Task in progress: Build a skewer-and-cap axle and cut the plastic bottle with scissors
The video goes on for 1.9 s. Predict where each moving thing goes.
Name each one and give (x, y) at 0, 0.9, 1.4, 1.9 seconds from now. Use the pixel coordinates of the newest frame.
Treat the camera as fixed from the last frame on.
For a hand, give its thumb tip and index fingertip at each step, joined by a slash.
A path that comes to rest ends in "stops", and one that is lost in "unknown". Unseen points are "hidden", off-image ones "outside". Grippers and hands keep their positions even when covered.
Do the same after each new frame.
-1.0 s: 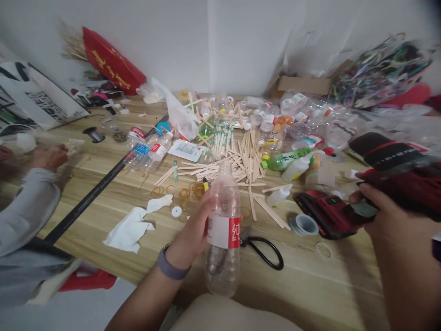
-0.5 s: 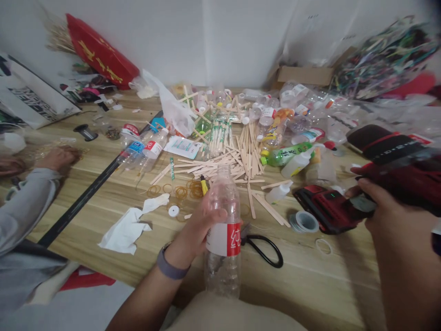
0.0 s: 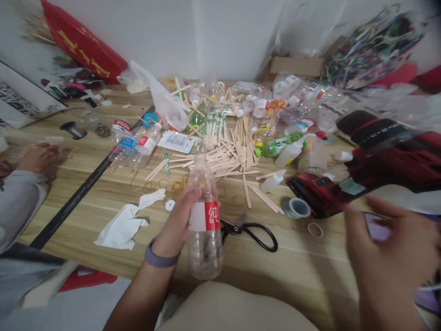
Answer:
clear plastic bottle with red and white label: (205, 217) (201, 256) (214, 243) (210, 250)
black scissors: (245, 231) (245, 221) (280, 240) (289, 266)
left hand: (205, 187)/(208, 181) (207, 220)/(235, 213) (222, 201)/(233, 205) (225, 200)/(235, 215)
right hand: (327, 210)/(327, 207) (254, 226)/(254, 226) (267, 235)/(269, 206) (289, 258)/(272, 230)

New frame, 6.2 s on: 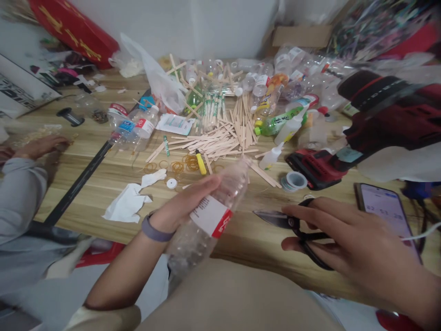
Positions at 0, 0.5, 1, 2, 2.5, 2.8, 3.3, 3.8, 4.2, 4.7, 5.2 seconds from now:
clear plastic bottle with red and white label: (209, 219) (214, 194) (230, 193) (222, 181) (231, 188) (235, 193) (239, 197) (228, 188) (226, 188) (230, 190) (234, 196)
black scissors: (300, 228) (274, 222) (257, 209) (268, 222) (277, 217) (280, 216) (290, 213) (280, 228) (276, 229) (278, 222) (286, 221)
left hand: (222, 177)/(232, 174) (235, 221)/(207, 178) (223, 194)/(224, 178) (232, 203)/(217, 174) (232, 203)/(231, 184) (233, 201)/(238, 189) (231, 202)/(243, 195) (236, 206)/(223, 177) (238, 208)/(217, 174) (236, 206)/(228, 180) (235, 206)/(234, 185)
right hand: (305, 230)/(286, 212) (255, 221)/(253, 192) (242, 210)/(238, 185) (262, 216)/(260, 201) (277, 213)/(268, 200) (282, 214)/(271, 201) (275, 219)/(275, 199) (267, 230)/(272, 211) (263, 230)/(270, 214) (270, 224)/(271, 209) (272, 229)/(275, 205)

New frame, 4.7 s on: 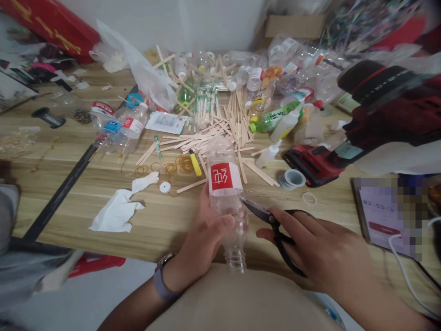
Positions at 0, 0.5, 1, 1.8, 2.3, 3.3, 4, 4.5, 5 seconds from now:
clear plastic bottle with red and white label: (227, 196) (231, 202) (229, 201) (239, 221) (235, 231) (231, 246) (239, 257) (235, 252) (234, 249)
black scissors: (279, 228) (288, 227) (284, 232) (301, 232) (298, 239) (305, 231) (297, 237) (295, 228) (294, 220)
left hand: (234, 215)/(224, 183) (233, 215)/(231, 189) (236, 219)/(226, 185) (230, 220)/(240, 192) (225, 222)/(239, 200) (221, 231)/(254, 223) (220, 235)/(254, 232) (218, 224)/(252, 247) (212, 222)/(246, 247)
right hand: (272, 231)/(272, 213) (274, 238)/(275, 209) (274, 237)/(273, 214) (295, 239)/(284, 211) (304, 246)/(283, 220) (326, 230)/(285, 214) (310, 233)/(282, 230) unknown

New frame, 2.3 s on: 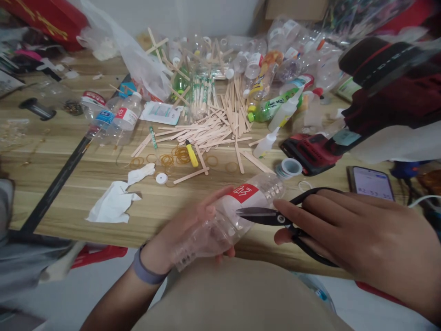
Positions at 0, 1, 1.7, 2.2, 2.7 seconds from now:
clear plastic bottle with red and white label: (231, 217) (227, 232) (234, 242) (231, 238) (230, 235)
black scissors: (293, 222) (300, 215) (291, 221) (290, 212) (289, 204)
left hand: (220, 208)/(235, 188) (216, 218)/(249, 210) (215, 221)/(250, 218) (214, 212)/(248, 233) (208, 210)/(242, 232)
right hand: (298, 228)/(279, 205) (320, 212)/(280, 200) (304, 215)/(277, 215) unknown

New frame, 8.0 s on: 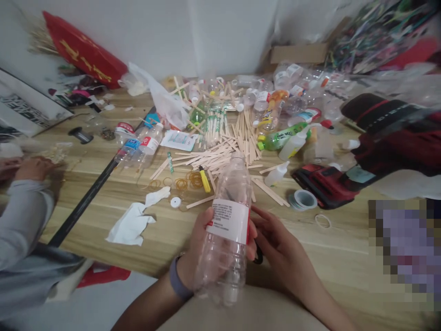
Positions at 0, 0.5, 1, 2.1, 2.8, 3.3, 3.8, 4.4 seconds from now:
clear plastic bottle with red and white label: (227, 230) (220, 245) (196, 193) (207, 192) (204, 191) (202, 191) (202, 193) (201, 194)
black scissors: (256, 250) (256, 255) (312, 257) (272, 251) (268, 259) (266, 256) (265, 254) (271, 253)
left hand: (214, 205)/(249, 204) (204, 210)/(256, 213) (170, 176)/(199, 176) (187, 173)/(209, 176) (192, 175)/(205, 178) (193, 177)/(206, 181) (195, 178)/(209, 186) (190, 178)/(208, 186)
right hand: (253, 228)/(247, 208) (262, 229)/(252, 216) (266, 230)/(256, 224) (247, 229)/(243, 235) (248, 234)/(244, 234) (250, 231)/(246, 237) (249, 234)/(246, 246) (248, 238)/(240, 244)

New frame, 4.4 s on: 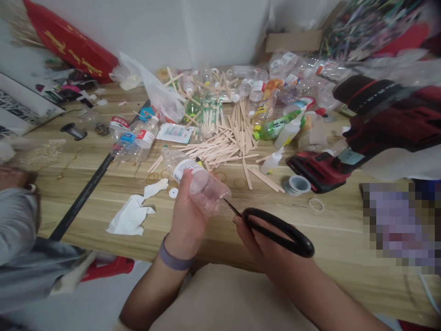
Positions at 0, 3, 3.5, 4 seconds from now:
clear plastic bottle with red and white label: (198, 181) (185, 177) stops
black scissors: (265, 228) (249, 216) (256, 211) (258, 229)
left hand: (187, 166)/(205, 172) (201, 170)/(196, 175) (203, 174)/(200, 177) (198, 182)/(203, 173)
right hand: (245, 220)/(237, 227) (225, 201)/(229, 224) (230, 203)/(234, 223) (233, 207)/(238, 239)

